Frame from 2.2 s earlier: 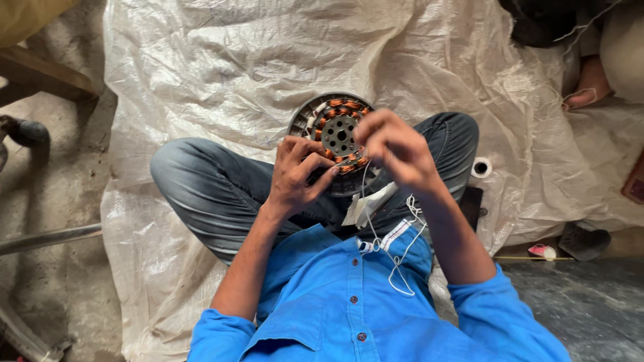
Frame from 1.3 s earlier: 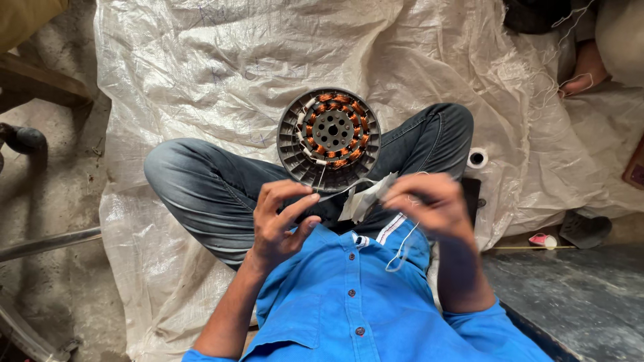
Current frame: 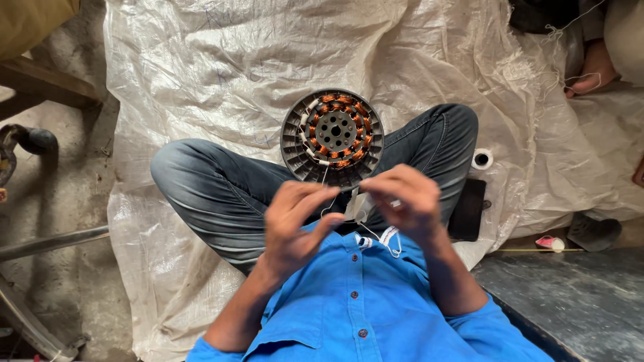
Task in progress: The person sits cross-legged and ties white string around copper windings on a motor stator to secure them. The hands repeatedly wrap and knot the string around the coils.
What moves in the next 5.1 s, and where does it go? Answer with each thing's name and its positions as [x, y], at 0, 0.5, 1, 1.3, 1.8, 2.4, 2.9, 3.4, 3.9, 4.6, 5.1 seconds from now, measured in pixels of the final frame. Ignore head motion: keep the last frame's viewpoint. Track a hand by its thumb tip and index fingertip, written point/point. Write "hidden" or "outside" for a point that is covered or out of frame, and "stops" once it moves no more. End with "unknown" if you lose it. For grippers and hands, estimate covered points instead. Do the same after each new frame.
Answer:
white string: [344, 190] [333, 204] [364, 221] [350, 218] [352, 220] [347, 219] [350, 220] [332, 168] [323, 176] [305, 217] [319, 213]
thin copper wire needle: hidden [347, 198] [343, 197] [344, 162] [333, 155] [330, 153] [329, 155] [279, 211] hidden hidden hidden
left hand: [340, 215]/[330, 195] [319, 204]/[322, 213] [335, 201]/[339, 206] [325, 180]/[319, 176] [333, 185]/[327, 182] [323, 178]/[318, 172] [318, 182]/[315, 176] [255, 227]/[253, 222] [298, 201]/[287, 181] [379, 239]/[381, 234] [384, 266]/[382, 258]
right hand: [369, 190]/[367, 181] [366, 196]/[364, 191] [351, 201]/[355, 195] [357, 168]/[363, 165] [339, 152]/[346, 154] [334, 151]/[338, 150] [337, 155]/[338, 143] [357, 160]/[353, 147] [325, 188]/[327, 178] [293, 301]/[280, 285] [346, 220]/[345, 213]

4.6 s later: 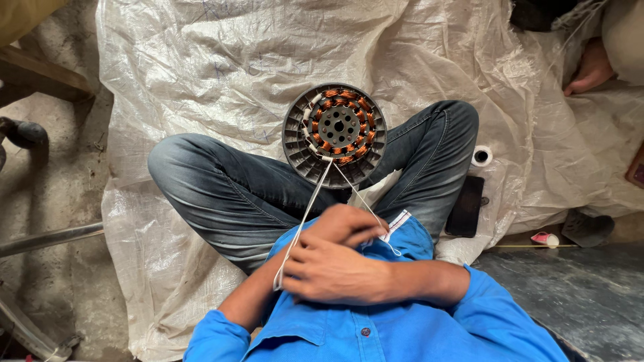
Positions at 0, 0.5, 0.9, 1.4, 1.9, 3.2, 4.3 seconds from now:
white string: [307, 213] [321, 209] [423, 171] [349, 161] [369, 155] [399, 159] [354, 184]
left hand: [380, 235]/[383, 230] [386, 262]/[384, 254] [333, 199]/[349, 197] [336, 208]/[349, 209] [336, 204]/[352, 207] [335, 202]/[351, 212] [376, 218]/[374, 210]
right hand: [295, 297]/[282, 281] [348, 216]/[347, 209] [617, 210]/[588, 202] [385, 173]/[395, 153] [435, 150]/[436, 150] [496, 151]/[503, 156] [348, 182]/[352, 167]

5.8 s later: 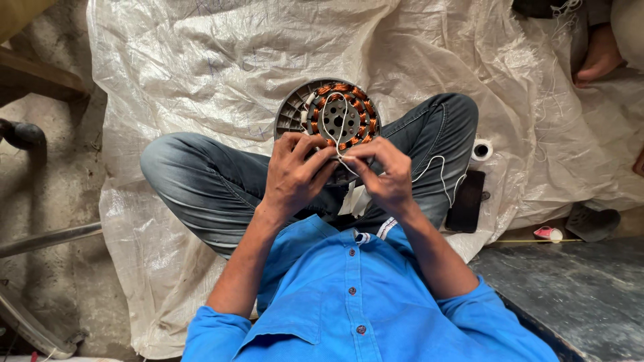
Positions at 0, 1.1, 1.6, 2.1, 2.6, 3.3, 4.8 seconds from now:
white string: [344, 161] [344, 165] [405, 194] [342, 177] [331, 181] [389, 191] [357, 186]
left hand: [335, 165]/[333, 150] [323, 167]/[338, 151] [320, 167]/[334, 154] [321, 168]/[330, 155] [328, 165]/[328, 157] stops
right hand: [349, 160]/[350, 156] [345, 176]/[355, 169] [421, 191]/[428, 177] [340, 186]/[344, 181] [345, 230]/[351, 235] [361, 117]/[363, 126] [392, 201]/[386, 208]

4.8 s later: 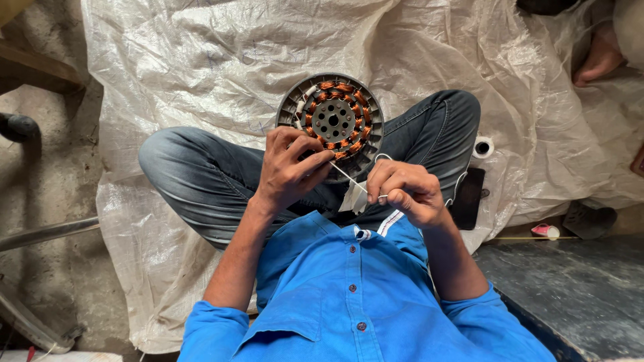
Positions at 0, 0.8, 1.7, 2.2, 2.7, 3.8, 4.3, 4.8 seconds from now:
white string: [356, 183] [343, 194] [336, 197] [333, 200] [374, 200] [340, 174] [304, 160] [310, 194]
left hand: [329, 164]/[330, 153] [339, 159]/[335, 148] [335, 157]/[341, 148] [338, 160]/[340, 150] [329, 213]/[328, 205] [310, 214]/[292, 183] [128, 158]/[136, 158] [284, 206]/[285, 207]
right hand: [391, 198]/[385, 204] [358, 235]/[358, 235] [341, 245]/[343, 244] [339, 245]/[342, 244] [443, 192]/[431, 199] [373, 192]/[375, 187] [406, 165]/[408, 157] [380, 192]/[383, 183]

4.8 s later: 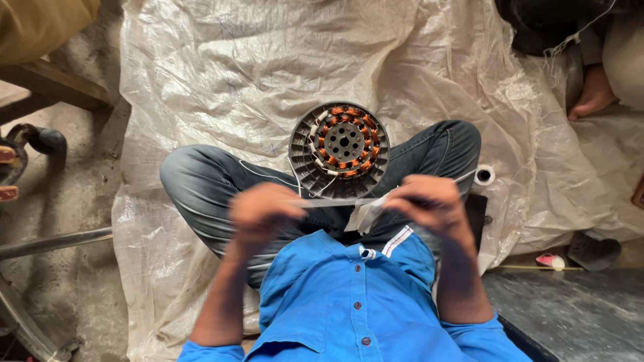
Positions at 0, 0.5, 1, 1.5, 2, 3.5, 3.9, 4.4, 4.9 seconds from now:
white string: [322, 202] [309, 182] [313, 221] [305, 217] [290, 188] [285, 192] stops
left hand: [298, 211]/[298, 213] [362, 224]/[362, 205] [270, 239]/[277, 250] [296, 195]/[300, 183] [350, 209]/[349, 201] [346, 192]/[357, 196] [339, 193]/[348, 196] [344, 194]/[351, 196] [350, 183]/[354, 172]
right hand: [389, 205]/[392, 196] [365, 227]/[368, 219] [428, 182]/[423, 173] [388, 215]/[373, 210] [376, 217]/[365, 202] [384, 183]/[388, 181] [367, 155]/[372, 154] [366, 146]/[369, 147] [350, 158]/[357, 154]

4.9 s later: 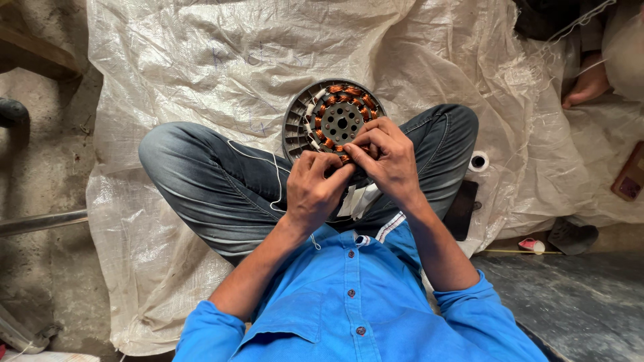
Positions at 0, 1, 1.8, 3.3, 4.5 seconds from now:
white string: [279, 186] [280, 184] [301, 180] [348, 172] [444, 158]
left hand: [347, 174]/[352, 163] [349, 197]/[349, 178] [343, 201]/[350, 190] [323, 167]/[334, 170] [326, 171]/[334, 173]
right hand: [347, 148]/[354, 143] [335, 206]/[339, 184] [371, 196]/[365, 186] [358, 218]/[364, 211] [550, 152]/[548, 160]

